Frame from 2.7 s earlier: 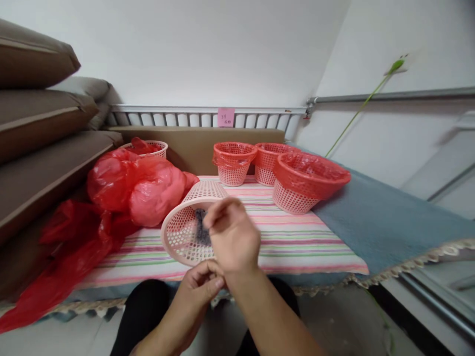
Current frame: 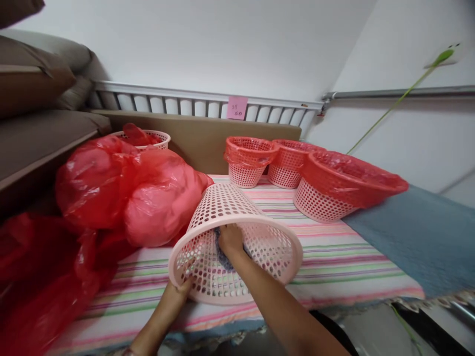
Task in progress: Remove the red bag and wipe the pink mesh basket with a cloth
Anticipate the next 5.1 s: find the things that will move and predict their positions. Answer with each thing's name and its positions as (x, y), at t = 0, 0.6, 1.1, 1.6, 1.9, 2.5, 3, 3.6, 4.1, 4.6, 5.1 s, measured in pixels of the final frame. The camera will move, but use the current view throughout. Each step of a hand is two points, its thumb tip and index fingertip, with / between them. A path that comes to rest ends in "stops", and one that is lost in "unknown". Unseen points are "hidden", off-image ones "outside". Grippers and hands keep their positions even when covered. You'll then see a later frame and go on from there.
pink mesh basket: (232, 241) (237, 244) (235, 243) (242, 243) (241, 240) (236, 244) (239, 242) (243, 237) (237, 244) (237, 238) (235, 240)
blue-grey cloth: (224, 249) (220, 261) (219, 265) (229, 294) (222, 247) (222, 289) (221, 256) (225, 266) (228, 278) (220, 243) (220, 282)
left hand: (196, 271)/(197, 259) (201, 280)/(204, 268) (205, 279)/(205, 267) (218, 283)/(216, 268) (217, 280)/(209, 268) (207, 280)/(204, 269) (210, 277)/(207, 275) (221, 277)/(215, 269) (205, 275)/(197, 262) (206, 274)/(202, 266) (207, 275)/(200, 262)
right hand: (223, 233)/(219, 224) (217, 233)/(214, 223) (219, 244)/(216, 233) (232, 275)/(225, 262) (218, 216)/(219, 206) (225, 274)/(219, 263) (217, 223)/(215, 215) (224, 244)/(219, 238) (230, 278)/(222, 255) (214, 224)/(212, 211) (220, 267)/(218, 251)

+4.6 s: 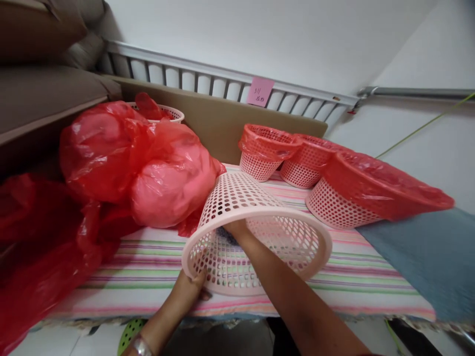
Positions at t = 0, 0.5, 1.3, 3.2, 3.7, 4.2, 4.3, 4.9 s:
blue-grey cloth: (227, 234) (224, 274) (228, 234) (226, 236) (246, 222) (224, 257) (224, 256) (228, 226)
left hand: (211, 265)/(205, 255) (212, 266)/(204, 251) (210, 265)/(207, 255) (207, 258)/(200, 242) (211, 258)/(204, 243) (215, 258)/(210, 246) (215, 259)/(210, 245) (211, 258)/(206, 246)
right hand: (222, 214)/(220, 201) (225, 259)/(224, 243) (223, 209)/(221, 196) (227, 224)/(222, 213) (252, 216)/(249, 198) (219, 265)/(226, 237) (219, 265)/(224, 244) (241, 239)/(229, 226)

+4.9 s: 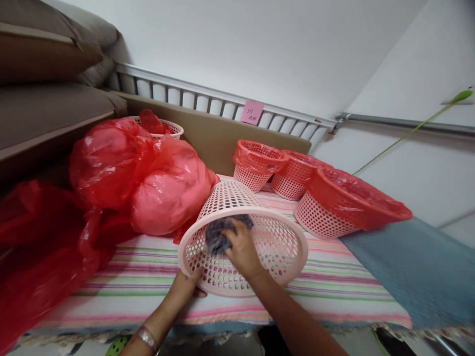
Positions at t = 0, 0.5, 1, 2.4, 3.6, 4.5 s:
blue-grey cloth: (222, 233) (220, 255) (228, 242) (221, 234) (224, 236) (218, 252)
left hand: (205, 265)/(201, 254) (207, 265)/(204, 256) (204, 266)/(201, 255) (208, 266)/(207, 265) (211, 268)/(207, 262) (208, 267)/(204, 256)
right hand: (234, 246)/(224, 233) (233, 275)/(223, 269) (230, 230)/(233, 231) (218, 217)/(219, 209) (221, 213)/(220, 205) (223, 250)/(222, 239)

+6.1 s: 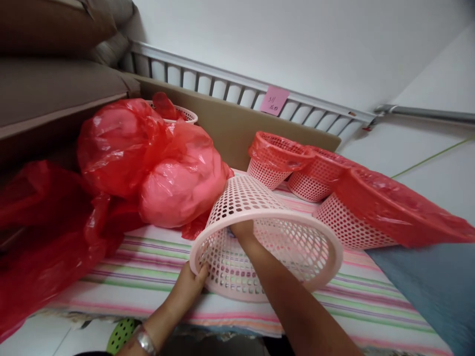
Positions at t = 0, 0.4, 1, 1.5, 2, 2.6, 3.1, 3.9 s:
blue-grey cloth: (231, 232) (228, 239) (226, 243) (231, 232) (225, 297) (226, 231) (229, 234) (226, 250)
left hand: (214, 262)/(211, 248) (215, 262)/(208, 248) (214, 262)/(209, 249) (217, 264)/(212, 254) (217, 264)/(214, 257) (206, 258)/(206, 260) (211, 262)/(210, 255) (211, 263)/(208, 253)
right hand: (231, 212)/(231, 205) (231, 230)/(230, 219) (232, 243)/(232, 231) (229, 213)/(230, 205) (236, 308)/(229, 281) (228, 227)/(228, 222) (229, 221)/(231, 211) (231, 250)/(232, 238)

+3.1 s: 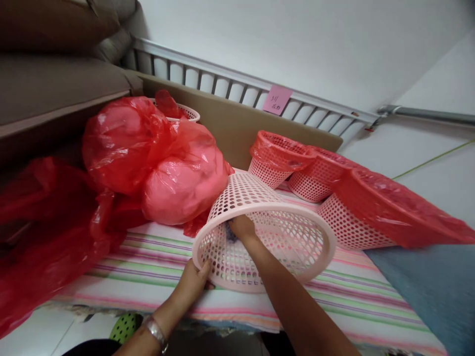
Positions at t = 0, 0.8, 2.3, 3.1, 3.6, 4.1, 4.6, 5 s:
blue-grey cloth: (230, 232) (227, 248) (229, 232) (228, 296) (225, 278) (224, 263) (224, 267) (229, 231)
left hand: (212, 259)/(211, 252) (212, 260)/(209, 250) (213, 260)/(211, 251) (214, 261)/(212, 255) (217, 264)/(219, 265) (219, 265)/(216, 253) (209, 259)/(213, 260) (213, 265)/(218, 265)
right hand: (230, 219)/(232, 210) (233, 248)/(233, 236) (231, 223)/(232, 214) (239, 305)/(234, 275) (230, 210)/(229, 209) (229, 261)/(231, 243) (231, 265)/(230, 248) (229, 207)/(227, 206)

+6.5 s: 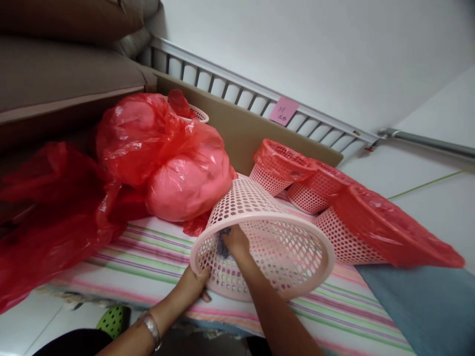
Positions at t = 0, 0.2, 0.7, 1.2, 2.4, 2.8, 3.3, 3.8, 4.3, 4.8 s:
pink mesh basket: (258, 239) (255, 243) (256, 246) (260, 238) (259, 237) (254, 241) (256, 245) (261, 241) (255, 249) (263, 249)
blue-grey cloth: (222, 242) (218, 274) (219, 270) (230, 234) (229, 234) (217, 270) (222, 246) (220, 265) (217, 289) (229, 245)
right hand: (226, 234)/(227, 225) (226, 274)/(226, 254) (225, 273)/(226, 256) (229, 213)/(231, 208) (228, 210)/(230, 204) (221, 268)/(224, 252) (227, 242)/(230, 235) (227, 212)/(227, 208) (225, 296)/(222, 271) (233, 228)/(232, 224)

